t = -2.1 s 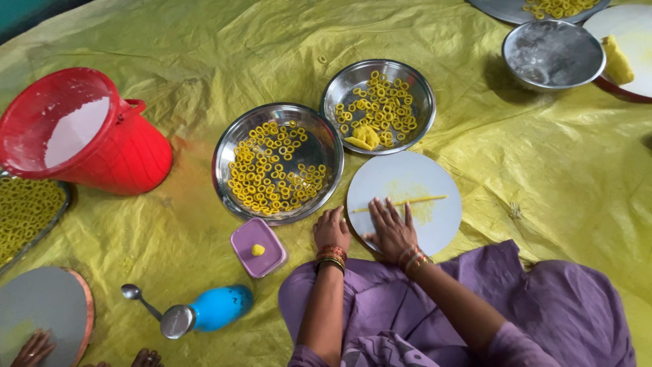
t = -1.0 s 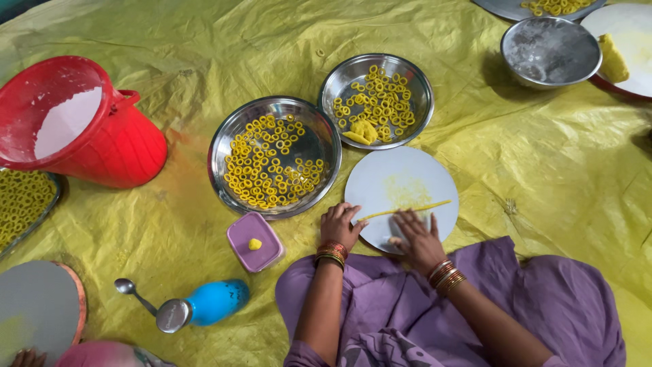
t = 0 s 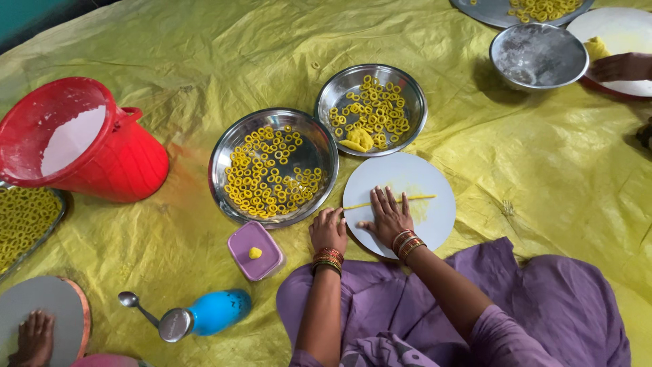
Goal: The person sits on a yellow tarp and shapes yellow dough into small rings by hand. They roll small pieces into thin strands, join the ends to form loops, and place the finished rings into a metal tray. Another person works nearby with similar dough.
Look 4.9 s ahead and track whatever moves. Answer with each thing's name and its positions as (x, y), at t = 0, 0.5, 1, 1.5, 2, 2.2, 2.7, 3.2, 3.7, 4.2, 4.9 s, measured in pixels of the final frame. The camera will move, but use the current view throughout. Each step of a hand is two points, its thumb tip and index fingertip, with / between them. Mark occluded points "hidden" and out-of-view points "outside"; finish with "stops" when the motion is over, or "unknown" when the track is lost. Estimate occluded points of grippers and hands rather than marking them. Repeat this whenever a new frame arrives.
thin yellow dough strand: (389, 202) (390, 200) (393, 206) (395, 212) (400, 216) (398, 207) (401, 213) (403, 217) (406, 223) (393, 218) (393, 207)
left hand: (345, 220)/(340, 209) (343, 221)/(339, 208) (342, 222)/(339, 209) (343, 222)/(339, 210) (342, 222)/(339, 210) (342, 223)/(338, 210) (342, 221)/(339, 210) (353, 220)/(345, 207) (357, 227)/(355, 224) (343, 224)/(342, 218) (336, 222)/(337, 207)
right hand: (357, 225)/(375, 190) (360, 221)/(379, 187) (365, 232)/(384, 197) (372, 245)/(392, 208) (379, 252)/(399, 214) (377, 227)/(398, 193) (383, 242)/(404, 207) (389, 254)/(408, 215) (421, 247)/(423, 232) (377, 245)/(397, 208) (379, 219)/(401, 187)

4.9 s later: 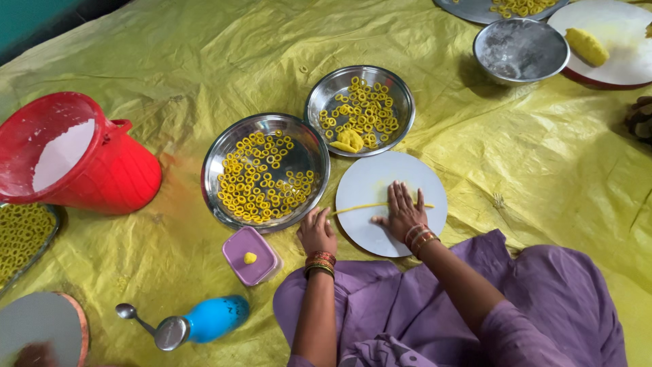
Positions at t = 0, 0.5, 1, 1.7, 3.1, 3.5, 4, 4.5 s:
thin yellow dough strand: (383, 205) (382, 210) (386, 219) (387, 213) (386, 206) (387, 211) (395, 220) (399, 206)
left hand: (328, 223)/(328, 208) (329, 223)/(327, 208) (330, 222)/(327, 208) (331, 224)/(327, 210) (332, 216)/(326, 210) (333, 218)/(326, 211) (350, 221)/(342, 209) (347, 222)/(345, 217)
right hand: (369, 218)/(391, 185) (374, 229)/(395, 194) (380, 254)/(399, 215) (382, 232)/(402, 199) (391, 222)/(413, 190) (394, 223)/(416, 193) (398, 240)/(419, 206) (435, 221)/(451, 198)

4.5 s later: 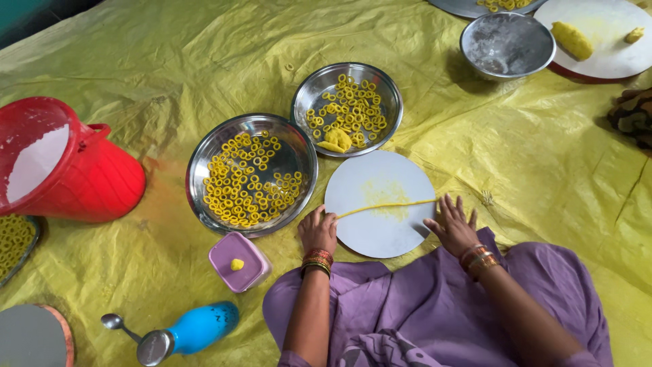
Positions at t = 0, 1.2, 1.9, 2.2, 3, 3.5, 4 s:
thin yellow dough strand: (388, 205) (380, 208) (381, 206) (381, 207) (384, 208) (363, 216) (358, 219)
left hand: (336, 223)/(334, 217) (319, 219)/(321, 213) (323, 221)/(325, 214) (324, 222)/(325, 215) (326, 221)/(326, 215) (308, 218)/(307, 211) (315, 218)/(314, 212)
right hand: (424, 220)/(440, 196) (408, 236)/(424, 204) (391, 227)/(411, 190) (390, 225)/(412, 190) (436, 204)/(437, 191) (418, 212)/(415, 204) (367, 244)/(380, 205)

